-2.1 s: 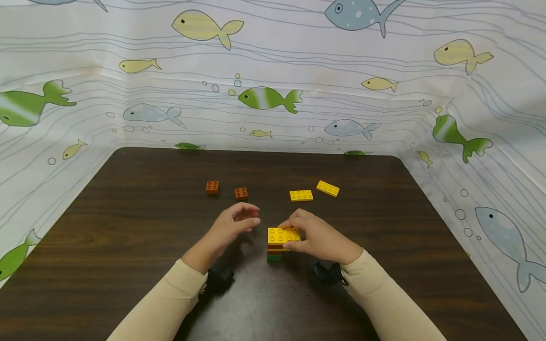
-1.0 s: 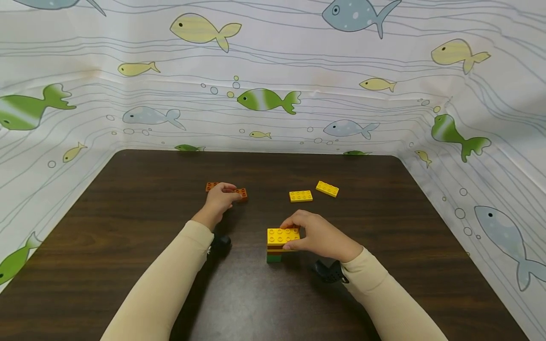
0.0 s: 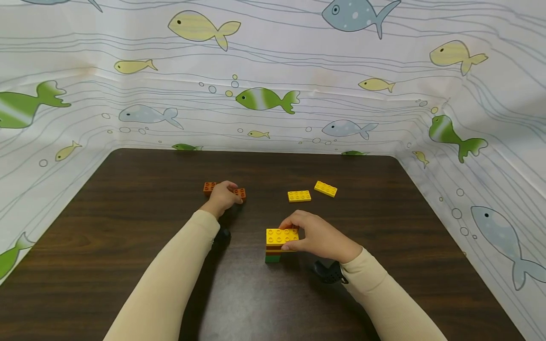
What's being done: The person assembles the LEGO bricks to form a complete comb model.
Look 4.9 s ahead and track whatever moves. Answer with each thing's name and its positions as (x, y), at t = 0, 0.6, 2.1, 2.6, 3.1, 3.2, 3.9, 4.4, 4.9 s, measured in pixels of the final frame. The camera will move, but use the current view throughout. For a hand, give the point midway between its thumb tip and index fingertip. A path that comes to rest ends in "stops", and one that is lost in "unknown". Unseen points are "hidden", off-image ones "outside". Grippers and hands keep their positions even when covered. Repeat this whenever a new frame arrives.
brown square LEGO brick: (240, 194) (240, 194) (251, 196) (262, 211) (269, 223) (269, 225) (273, 232) stops
left hand: (234, 195) (235, 196) (248, 199) (259, 213) (266, 226) (267, 228) (270, 237) stops

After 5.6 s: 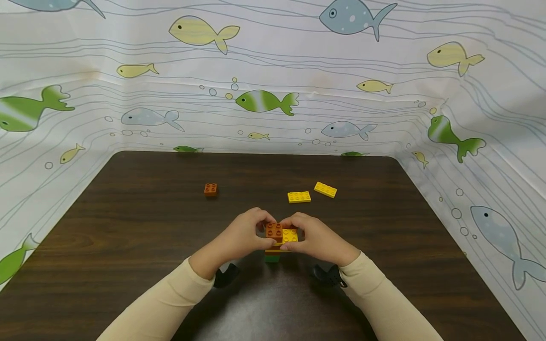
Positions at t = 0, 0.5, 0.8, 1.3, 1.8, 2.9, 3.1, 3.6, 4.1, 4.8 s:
right hand: (275, 240) (272, 234) (272, 235) (272, 237) (272, 237) (292, 197) stops

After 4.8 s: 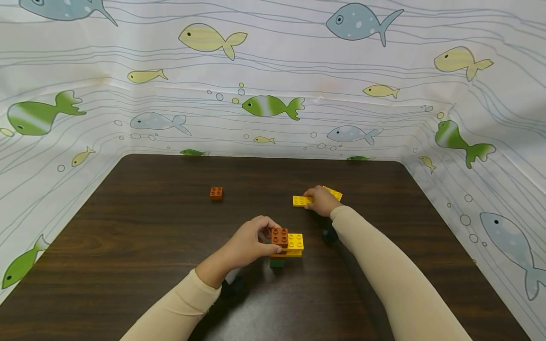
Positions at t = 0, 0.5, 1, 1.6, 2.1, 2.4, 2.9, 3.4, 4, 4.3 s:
yellow flat LEGO plate: (304, 201) (299, 197) (298, 202) (297, 216) (294, 226) (292, 230) stops
right hand: (300, 202) (295, 198) (295, 204) (294, 219) (291, 231) (288, 233) (286, 236) stops

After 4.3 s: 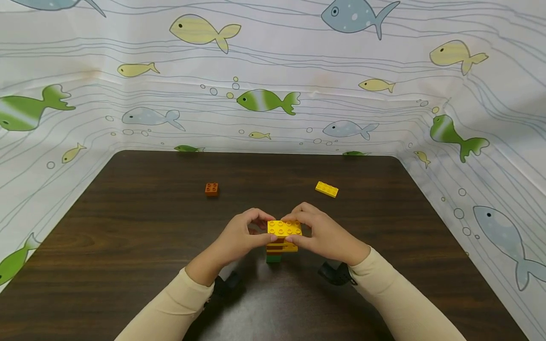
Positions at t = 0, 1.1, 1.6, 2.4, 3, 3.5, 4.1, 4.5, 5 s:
left hand: (271, 232) (269, 232) (241, 210) (204, 187) (200, 188) (203, 186) (207, 189) stops

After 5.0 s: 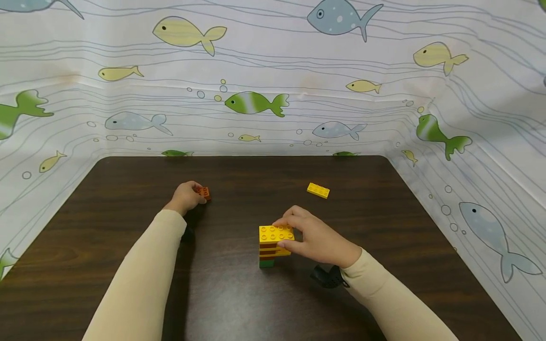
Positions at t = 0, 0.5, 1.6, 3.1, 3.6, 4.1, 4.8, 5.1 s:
brown square LEGO brick: (202, 192) (207, 191) (222, 192) (261, 227) (266, 230) stops
left hand: (197, 195) (202, 194) (219, 195) (258, 231) (260, 236) stops

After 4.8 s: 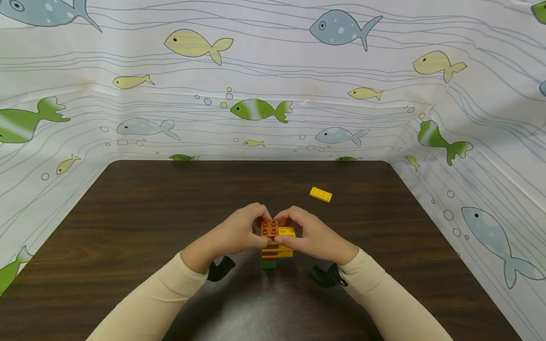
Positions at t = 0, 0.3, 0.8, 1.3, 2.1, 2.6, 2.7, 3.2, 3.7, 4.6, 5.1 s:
yellow flat LEGO plate: (321, 194) (321, 194) (321, 194) (321, 194) (321, 194) (321, 194) (321, 194) (320, 194) (320, 194) (318, 187) (307, 190)
right hand: (271, 234) (270, 234) (271, 234) (272, 234) (301, 195) (316, 191) (318, 191) (321, 194) (321, 196) (319, 191) (307, 193)

